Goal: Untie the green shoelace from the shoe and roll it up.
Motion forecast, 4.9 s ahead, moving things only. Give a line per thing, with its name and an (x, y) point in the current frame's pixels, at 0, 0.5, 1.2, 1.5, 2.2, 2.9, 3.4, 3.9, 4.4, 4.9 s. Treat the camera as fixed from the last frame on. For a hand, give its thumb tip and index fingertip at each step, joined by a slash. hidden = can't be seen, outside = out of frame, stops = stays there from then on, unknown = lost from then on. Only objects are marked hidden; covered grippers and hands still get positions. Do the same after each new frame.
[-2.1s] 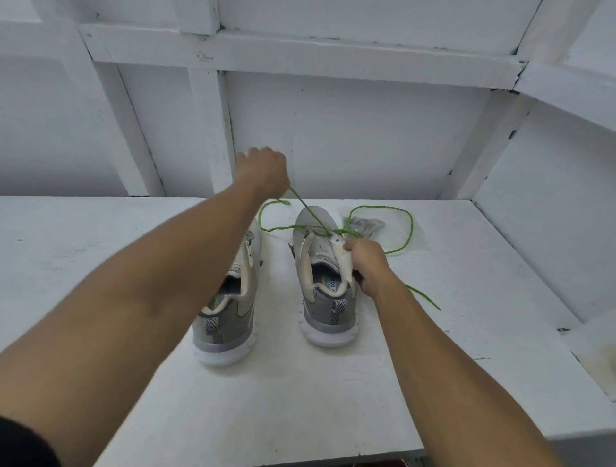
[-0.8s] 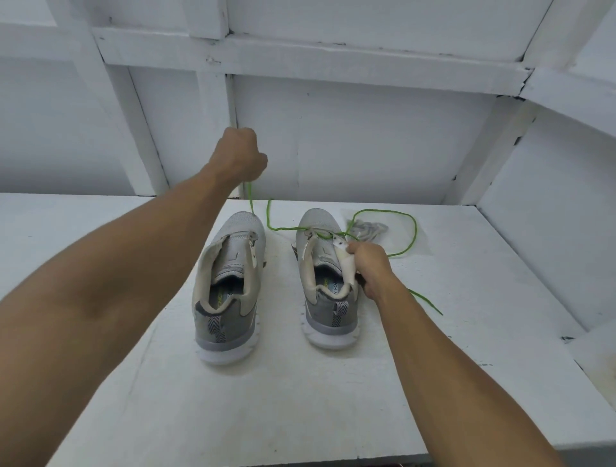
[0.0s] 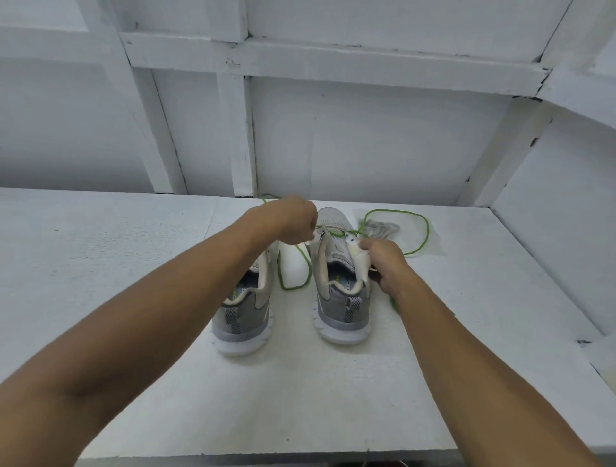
green shoelace: (335, 232) (345, 231) (363, 222) (342, 231) (351, 228) (364, 224) (365, 222) (416, 224) stops
left hand: (314, 232)/(310, 230) (339, 225)/(320, 236) (316, 232)/(314, 234) (320, 230)/(314, 235) (320, 228)/(320, 233) (320, 231)/(316, 235) (316, 234)/(313, 235) (313, 239)/(308, 240) stops
right hand: (360, 244)/(358, 245) (358, 227)/(350, 226) (401, 215)/(401, 205) (353, 226)/(354, 229) (370, 225)/(368, 225) (398, 221)/(401, 207) (390, 224)/(380, 221) (367, 226)/(360, 225) (355, 226)/(353, 227) (350, 228)/(347, 226)

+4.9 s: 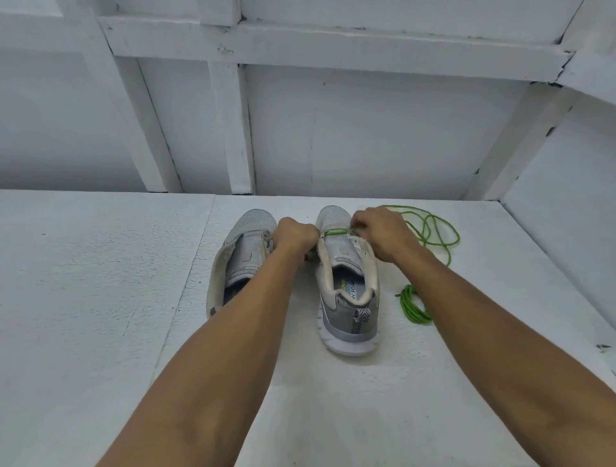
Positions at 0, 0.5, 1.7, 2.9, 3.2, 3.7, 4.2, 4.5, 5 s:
green shoelace: (425, 226) (397, 213) (367, 224) (341, 236) (334, 163) (343, 166) (333, 157) (342, 213) (340, 202)
left hand: (316, 241)/(312, 240) (316, 242)/(311, 241) (363, 218)/(364, 235) (326, 233)/(334, 251) (326, 148)/(360, 153) (311, 96)/(379, 156) (290, 73)/(367, 146) (345, 133)/(369, 231) (326, 111)/(370, 216)
right hand: (355, 228)/(352, 226) (426, 208)/(420, 201) (380, 214)/(379, 219) (371, 221)/(363, 225) (341, 243)/(320, 244) (334, 247)/(315, 246) (338, 238)/(330, 243) (363, 173)/(365, 194) (355, 178)/(352, 198)

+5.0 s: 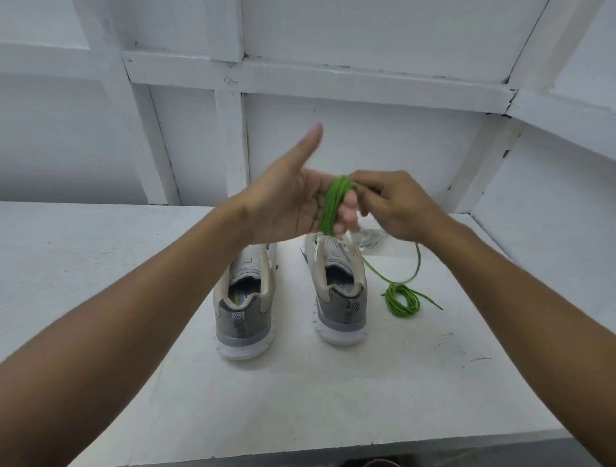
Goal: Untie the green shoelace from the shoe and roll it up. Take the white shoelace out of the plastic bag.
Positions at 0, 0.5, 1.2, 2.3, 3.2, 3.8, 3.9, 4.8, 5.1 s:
green shoelace: (334, 203) (325, 188) (307, 179) (325, 236) (349, 236) (411, 283) (407, 292) (490, 336) (591, 417)
coiled green shoelace: (401, 300) (401, 300) (401, 300) (401, 300) (401, 300) (401, 300) (401, 300) (495, 345) (592, 427)
left hand: (323, 132)/(358, 212) (307, 119)/(351, 187) (301, 136)/(332, 163) (329, 191)/(321, 236) (352, 198)/(347, 229) (398, 205)/(390, 221) (408, 214)/(398, 226) (471, 322)/(473, 296) (486, 398)/(498, 364)
right hand: (345, 185)/(343, 202) (341, 186)/(332, 197) (326, 218)/(321, 223) (338, 241)/(329, 225) (351, 235)/(354, 231) (419, 281)/(418, 278) (414, 288)/(412, 285) (484, 344)/(476, 330) (572, 421)/(574, 399)

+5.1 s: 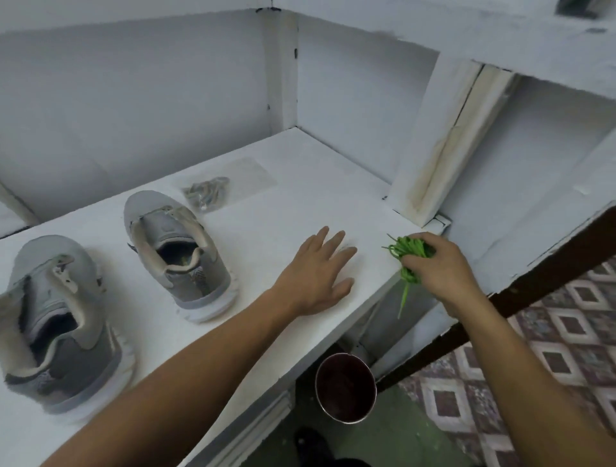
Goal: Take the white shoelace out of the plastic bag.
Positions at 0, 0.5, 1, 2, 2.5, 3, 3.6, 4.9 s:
green shoelace: (410, 248) (413, 333) (357, 382) hidden hidden hidden hidden hidden
coiled green shoelace: (409, 257) (411, 339) (354, 386) hidden hidden hidden hidden hidden
clear plastic bag: (226, 186) (226, 186) (226, 186) (226, 186) (226, 186) (226, 186) (225, 178) outside
white shoelace: (206, 193) (206, 193) (206, 193) (206, 193) (206, 193) (206, 193) (206, 193) (106, 229)
left hand: (350, 278)/(351, 246) (356, 287)/(358, 263) (355, 287)/(355, 265) (261, 191)/(259, 166) (118, 175)/(115, 159) (181, 157)/(182, 164) (199, 169)/(190, 174) outside
right hand: (404, 258)/(400, 242) (406, 338)/(405, 325) (373, 346)/(398, 320) (299, 195)/(317, 155) (209, 151)/(214, 105) (226, 156)/(240, 138) (261, 170)/(256, 160) outside

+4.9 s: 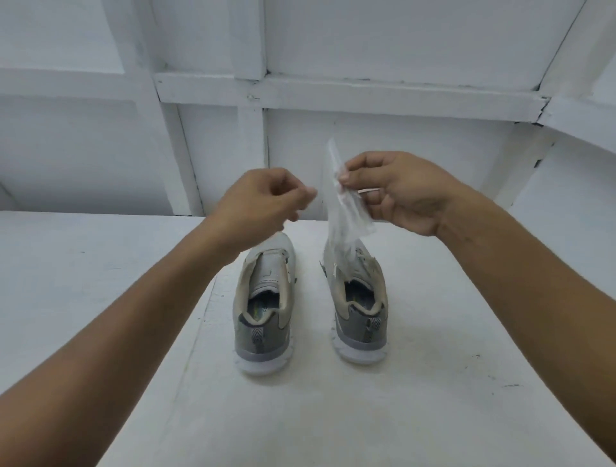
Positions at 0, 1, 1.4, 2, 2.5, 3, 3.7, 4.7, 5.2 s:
clear plastic bag: (345, 212) (326, 255) (323, 240) (316, 263) (396, 263) (373, 227) (363, 241) (364, 266) (363, 272)
white shoelace: (343, 258) (310, 287) (316, 277) (307, 284) (319, 267) (333, 247) (313, 245) (332, 273) (341, 280)
left hand: (313, 186)/(307, 201) (350, 205)/(334, 238) (314, 206)/(311, 238) (306, 195)/(312, 227) (391, 197)/(365, 231) (309, 170)/(306, 199) (298, 178)/(319, 188) (325, 203)/(336, 223) (330, 217)/(347, 217)
right hand: (336, 185)/(337, 178) (327, 201)/(331, 211) (342, 206)/(350, 217) (355, 234)/(336, 243) (385, 247)/(362, 250) (390, 239)/(364, 187) (379, 232)/(363, 230) (354, 270)/(344, 264) (349, 282)/(356, 290)

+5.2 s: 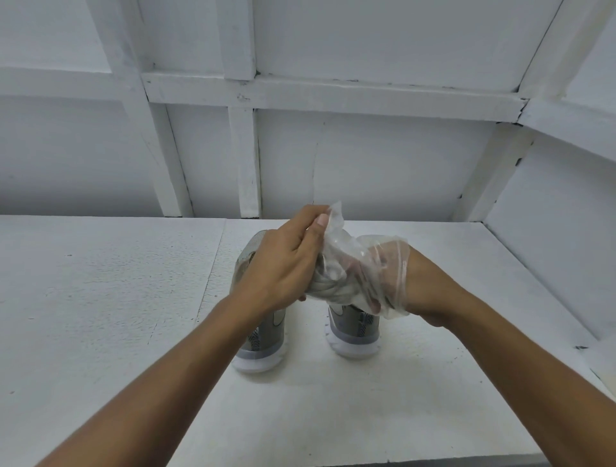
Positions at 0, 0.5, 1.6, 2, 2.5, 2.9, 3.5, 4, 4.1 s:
clear plastic bag: (356, 267) (355, 265) (315, 230) (321, 238) (322, 241) (325, 238) (313, 237) (311, 256) (312, 253)
white shoelace: (335, 274) (346, 278) (428, 241) (412, 292) (409, 299) stops
left hand: (323, 213)/(339, 213) (319, 216)/(335, 215) (247, 205)/(259, 201) (250, 208)/(264, 204) (249, 208)/(263, 201) (256, 207)/(268, 209) (241, 206)/(250, 223) (264, 194)/(263, 201) (254, 193)/(247, 192)
right hand: (342, 276)/(349, 284) (339, 282)/(339, 274) (436, 244)/(430, 232) (415, 296)/(413, 291) (409, 296)/(426, 285) (389, 226)/(368, 234) (368, 245)/(367, 250) (380, 212)/(366, 230) (384, 214)/(372, 230)

